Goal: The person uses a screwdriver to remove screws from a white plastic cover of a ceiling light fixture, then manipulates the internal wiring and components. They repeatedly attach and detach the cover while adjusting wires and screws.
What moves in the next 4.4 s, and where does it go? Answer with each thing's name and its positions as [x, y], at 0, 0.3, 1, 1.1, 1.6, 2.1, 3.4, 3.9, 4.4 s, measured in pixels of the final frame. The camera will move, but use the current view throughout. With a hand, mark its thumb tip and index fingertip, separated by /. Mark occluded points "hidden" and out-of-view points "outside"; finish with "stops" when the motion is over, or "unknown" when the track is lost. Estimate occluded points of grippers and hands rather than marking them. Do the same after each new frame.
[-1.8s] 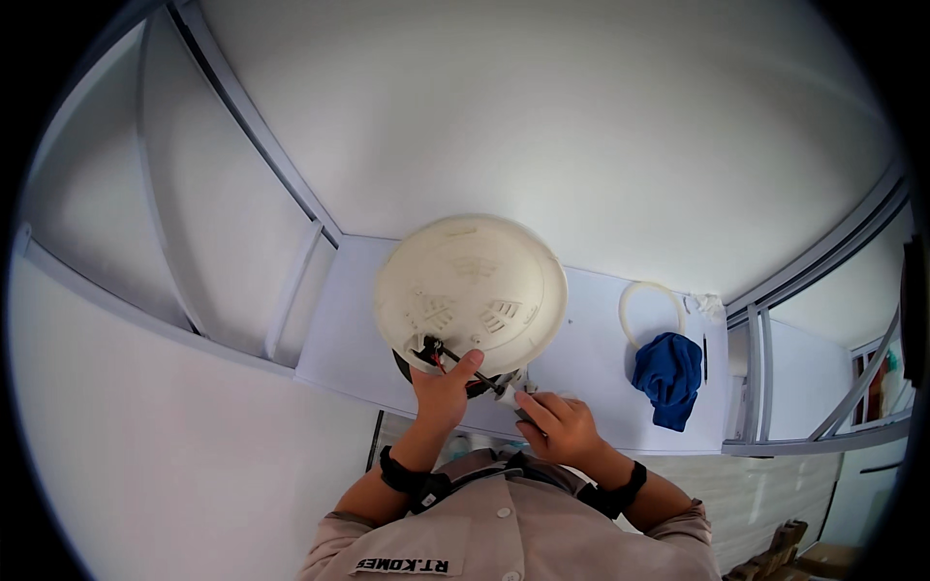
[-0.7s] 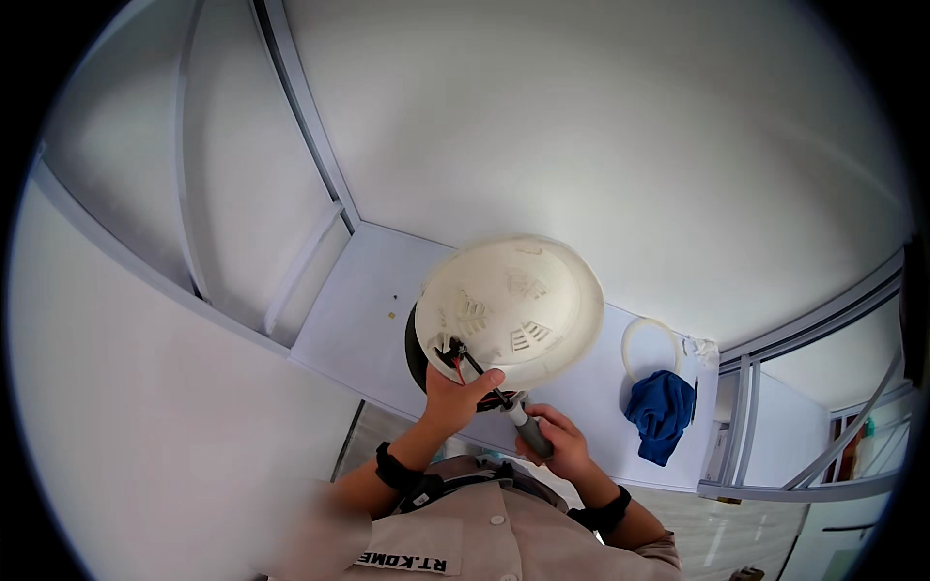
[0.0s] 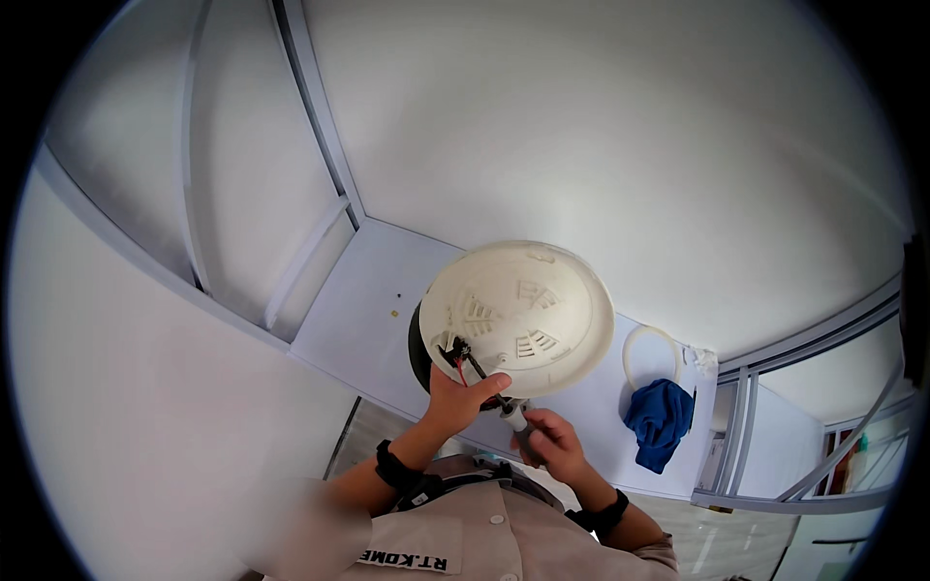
round white plastic cover: [516, 318] [516, 314] [510, 314] [508, 312] [506, 309] [499, 302] [437, 280] [439, 288] [437, 292]
gray-handled screwdriver: [511, 413] [516, 407] [520, 408] [522, 410] [516, 411] [513, 401] [578, 373] [514, 413] [522, 397]
left hand: [505, 377]/[483, 332] [505, 372]/[485, 329] [503, 373]/[481, 329] [502, 372]/[478, 327] [501, 372]/[476, 328] [494, 361]/[472, 322] [396, 317]/[403, 305] [424, 331]/[412, 311] [437, 350]/[422, 318]
right hand: [525, 441]/[522, 416] [515, 435]/[523, 408] [521, 425]/[532, 402] [524, 423]/[540, 407] [534, 419]/[526, 417] [523, 425]/[524, 400] [566, 400]/[576, 380] [531, 410]/[526, 398] [519, 397]/[519, 387]

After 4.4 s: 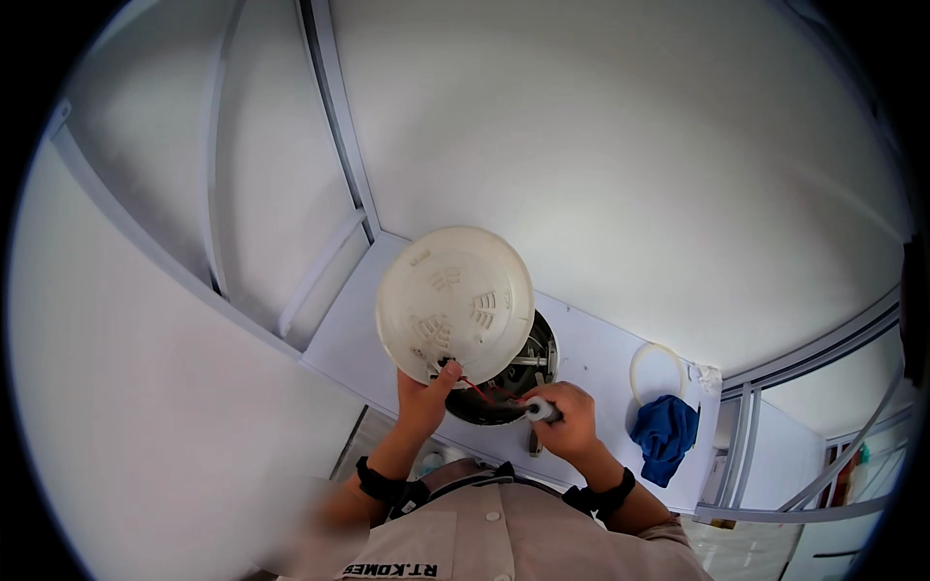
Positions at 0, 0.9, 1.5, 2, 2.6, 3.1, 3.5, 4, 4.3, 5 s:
round white plastic cover: [455, 306] [485, 315] [478, 326] [474, 337] [466, 327] [447, 325] [430, 336] [422, 351] [425, 368] [410, 391]
gray-handled screwdriver: [535, 410] [531, 378] [580, 353] [585, 350] [570, 364] [569, 372] [569, 371] [565, 378] [554, 385] [531, 391]
long red wire: [487, 397] [504, 397] [502, 409] [497, 410] [488, 399] [490, 395] [491, 395] [488, 398] [476, 395] [470, 411]
left hand: [454, 362]/[439, 331] [493, 389]/[479, 346] [478, 383]/[450, 333] [463, 383]/[432, 350] [430, 363]/[414, 347] [422, 362]/[410, 357] [379, 352]/[387, 354] [384, 369]/[384, 360] [421, 382]/[423, 368] [377, 386]/[383, 375]
right hand: [532, 410]/[532, 399] [517, 387]/[525, 377] [546, 368]/[553, 366] [549, 365]/[558, 364] [540, 378]/[550, 373] [540, 385]/[548, 380] [540, 383]/[549, 379] [539, 389]/[548, 386] [535, 395]/[542, 393] [525, 403]/[530, 392]

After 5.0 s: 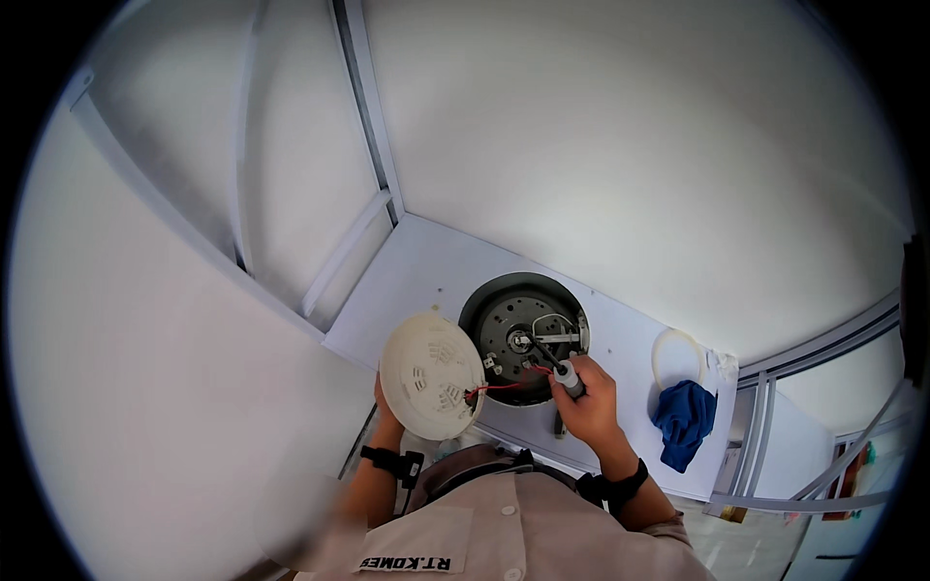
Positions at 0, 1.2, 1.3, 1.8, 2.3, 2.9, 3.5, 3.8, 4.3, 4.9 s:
round white plastic cover: [432, 375] [479, 429] stops
gray-handled screwdriver: [562, 370] [561, 367] [563, 368] [572, 367] [563, 371] [575, 368] [566, 381] [564, 379] [551, 382] [540, 384]
long red wire: [511, 385] [535, 368] [537, 368] [548, 365] [522, 379] [524, 392] [525, 389] [526, 392] [520, 393] [518, 399]
short red wire piece: hidden hidden hidden hidden [472, 334] [455, 341] stops
left hand: [401, 368]/[407, 357] [508, 375]/[510, 368] [513, 374]/[516, 369] [530, 364]/[537, 354] [478, 342]/[475, 336] [453, 384]/[454, 377] [452, 383]/[454, 375] [456, 362]/[454, 357] [463, 364]/[461, 356] [467, 349]/[464, 346]
right hand: [557, 383]/[563, 371] [554, 377]/[562, 368] [555, 377]/[563, 369] [559, 375]/[569, 363] [558, 377]/[564, 368] [566, 376]/[573, 368] [560, 394]/[567, 381] [557, 392]/[564, 379] [552, 395]/[556, 380] [546, 398]/[549, 382]

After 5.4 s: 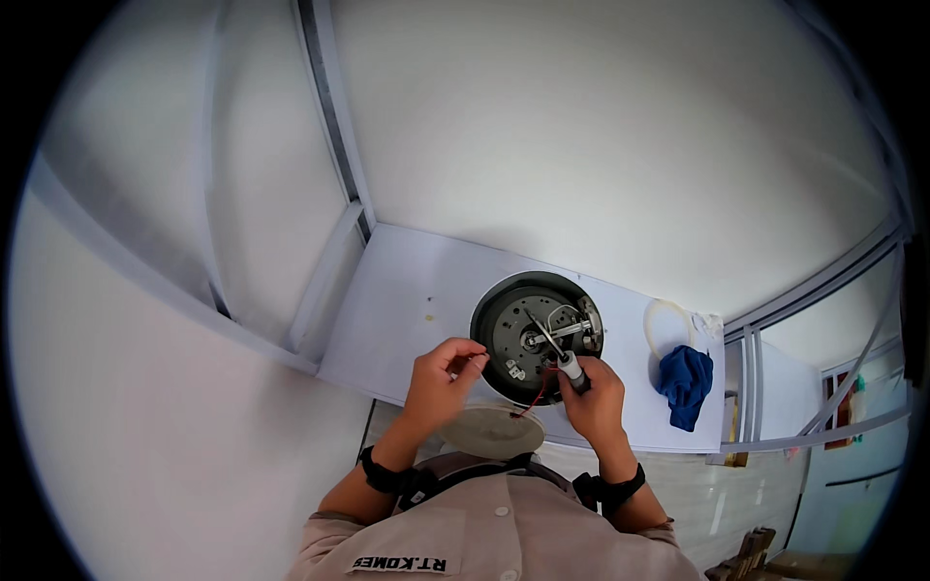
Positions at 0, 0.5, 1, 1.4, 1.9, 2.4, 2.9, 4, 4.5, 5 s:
gray-handled screwdriver: [567, 362] [578, 356] [571, 359] [571, 354] [571, 351] [571, 351] [555, 356] [556, 341] [550, 351] [550, 363]
short red wire piece: [477, 354] [531, 371] hidden hidden hidden hidden hidden hidden hidden hidden
left hand: [481, 359]/[481, 352] [530, 379]/[531, 369] [541, 371]/[542, 360] [540, 374]/[543, 361] [540, 368]/[540, 358] [540, 373]/[543, 363] [535, 368]/[536, 358] [532, 364]/[534, 355] [534, 365]/[531, 362] [531, 370]/[523, 367]
right hand: [564, 376]/[571, 364] [559, 375]/[568, 365] [559, 375]/[569, 365] [559, 373]/[568, 362] [560, 368]/[568, 360] [559, 370]/[567, 361] [551, 372]/[560, 358] [549, 362]/[554, 354] [549, 370]/[556, 353] [552, 376]/[559, 360]

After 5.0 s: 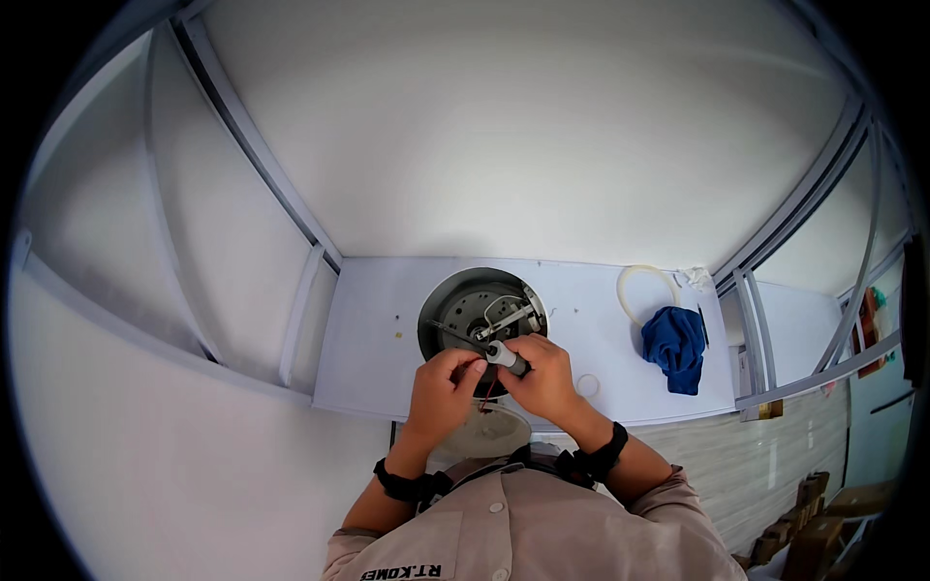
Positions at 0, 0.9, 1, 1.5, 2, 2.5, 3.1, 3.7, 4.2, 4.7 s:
round white plastic cover: [485, 431] [476, 438] [471, 439] [486, 438] [512, 435] stops
gray-handled screwdriver: [497, 353] [525, 344] [524, 341] [531, 323] [530, 329] [529, 350] [526, 359] [526, 354] [537, 349] [568, 348]
long red wire: [488, 386] [498, 381] [496, 381] [497, 359] [520, 357] [521, 367] [525, 380] [522, 378] [527, 369] [536, 352]
left hand: [480, 363]/[473, 361] [429, 428]/[426, 422] [424, 430]/[423, 425] [415, 427]/[424, 413] [464, 424]/[452, 407] [473, 422]/[447, 390] [508, 408]/[502, 386] [507, 418]/[510, 390] [470, 440]/[448, 396] [526, 491]/[487, 393]
right hand: [503, 365]/[503, 348] [514, 357]/[518, 349] [513, 356]/[517, 347] [519, 342]/[523, 334] [526, 346]/[527, 334] [530, 367]/[531, 347] [528, 376]/[530, 355] [527, 371]/[526, 352] [534, 367]/[533, 352] [543, 364]/[547, 354]

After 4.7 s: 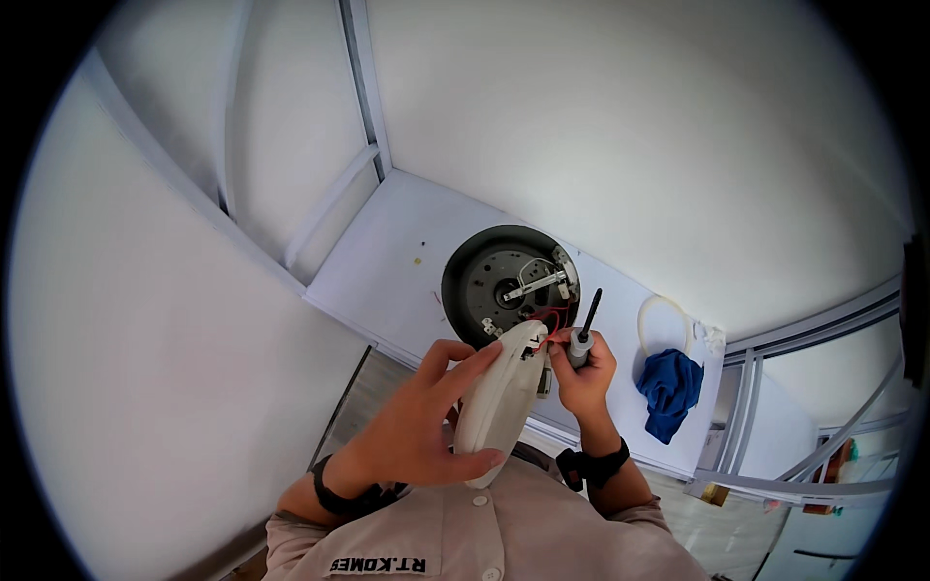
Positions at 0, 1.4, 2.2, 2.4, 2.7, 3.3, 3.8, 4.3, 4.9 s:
round white plastic cover: [498, 402] [473, 399] [495, 392] [500, 383] [480, 372] [478, 386] [493, 380] [504, 385] [506, 380]
gray-handled screwdriver: [581, 340] [617, 284] [544, 315] [573, 278] [606, 256] [622, 280] [577, 299] [526, 335] [530, 327]
long red wire: [549, 330] [554, 333] [551, 363] [564, 341] [558, 318] [560, 321] [557, 360] hidden hidden
left hand: [492, 462]/[495, 345] [430, 370]/[460, 323] [452, 339]/[480, 317] [456, 326]/[479, 309] [436, 312]/[459, 297] [436, 330]/[458, 317] [454, 326]/[470, 307] [492, 349]/[503, 323] [516, 343]/[515, 323]
right hand: [551, 344]/[559, 336] [584, 297]/[591, 292] [543, 329]/[547, 309] [556, 294]/[564, 281] [574, 273]/[581, 266] [587, 294]/[596, 286] [555, 313]/[561, 303] [537, 345]/[538, 325] [539, 342]/[543, 319]

